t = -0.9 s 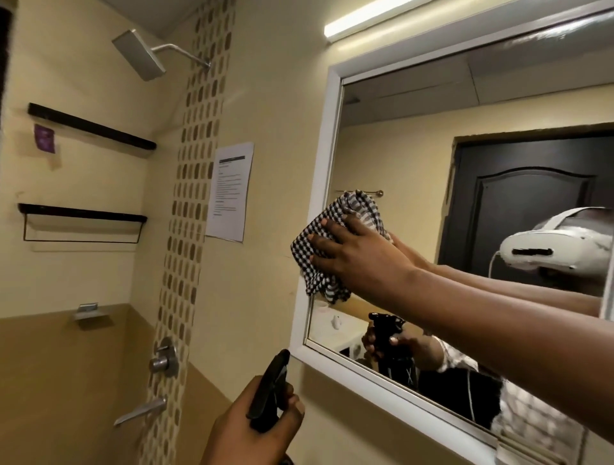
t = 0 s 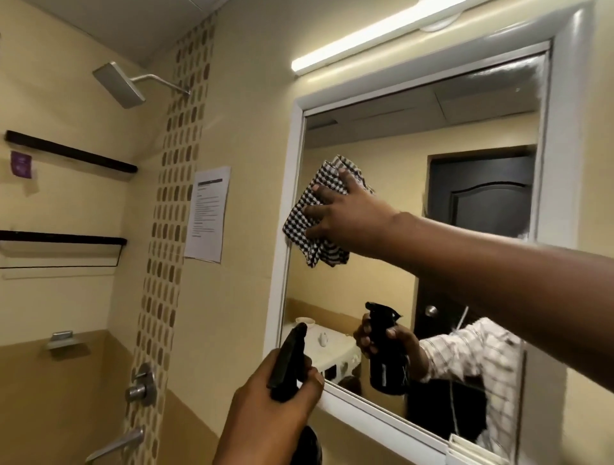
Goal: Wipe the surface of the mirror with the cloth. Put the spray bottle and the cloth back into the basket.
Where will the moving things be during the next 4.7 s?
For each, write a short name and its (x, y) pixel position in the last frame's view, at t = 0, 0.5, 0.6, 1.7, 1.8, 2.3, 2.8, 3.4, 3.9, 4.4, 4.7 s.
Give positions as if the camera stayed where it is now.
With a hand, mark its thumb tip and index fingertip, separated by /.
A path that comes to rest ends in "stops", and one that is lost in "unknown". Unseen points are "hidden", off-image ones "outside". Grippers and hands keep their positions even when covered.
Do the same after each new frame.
black and white checkered cloth: (326, 211) (461, 248) (476, 254) (351, 136) (338, 144) (405, 139) outside hidden hidden hidden hidden
black spray bottle: (293, 407) (361, 430) (367, 434) (269, 405) (251, 405) (343, 341) outside hidden hidden hidden hidden
left hand: (321, 367)/(316, 358) (388, 368)/(385, 365) (395, 366)/(393, 361) (304, 362)/(296, 348) (287, 360)/(278, 349) (385, 280)/(381, 264) outside unknown
right hand: (338, 242)/(299, 226) (531, 300)/(444, 279) (551, 301)/(462, 281) (333, 173)/(311, 136) (322, 180)/(300, 145) (416, 165)/(369, 142) outside unknown

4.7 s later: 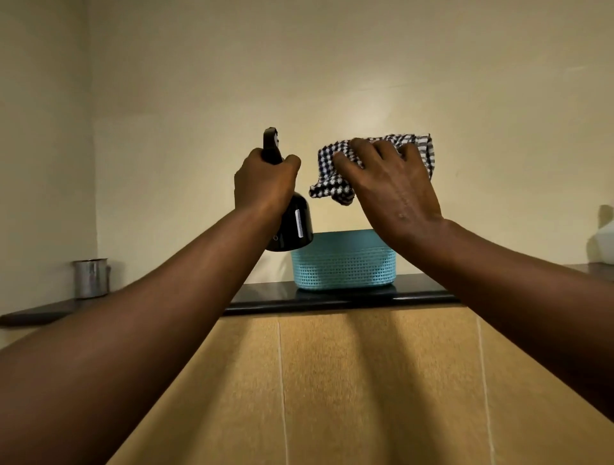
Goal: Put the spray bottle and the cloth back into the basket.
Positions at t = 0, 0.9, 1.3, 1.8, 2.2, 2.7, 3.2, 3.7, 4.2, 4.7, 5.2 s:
black and white checkered cloth: (372, 165) (391, 173) (395, 182) (373, 186) (369, 163) (363, 231) (356, 220) (369, 187) (366, 218) (355, 232) (356, 234)
black spray bottle: (284, 195) (318, 218) (323, 228) (311, 229) stops
left hand: (292, 161)/(284, 161) (327, 186)/(325, 201) (344, 220)/(322, 222) (323, 214)/(321, 198) (322, 210)/(310, 208) (308, 202)/(294, 221) (309, 222)/(300, 227) (308, 222)/(300, 225) (306, 221)/(300, 226) (297, 220)/(297, 225) (301, 214)/(298, 221)
right hand: (370, 173)/(349, 146) (388, 177)/(376, 156) (404, 185)/(386, 166) (397, 185)/(372, 165) (373, 168)/(370, 156) (355, 231)/(341, 226) (360, 214)/(346, 214) (371, 175)/(367, 164) (384, 225)/(371, 216) (376, 233)/(355, 223) (370, 247)/(362, 212)

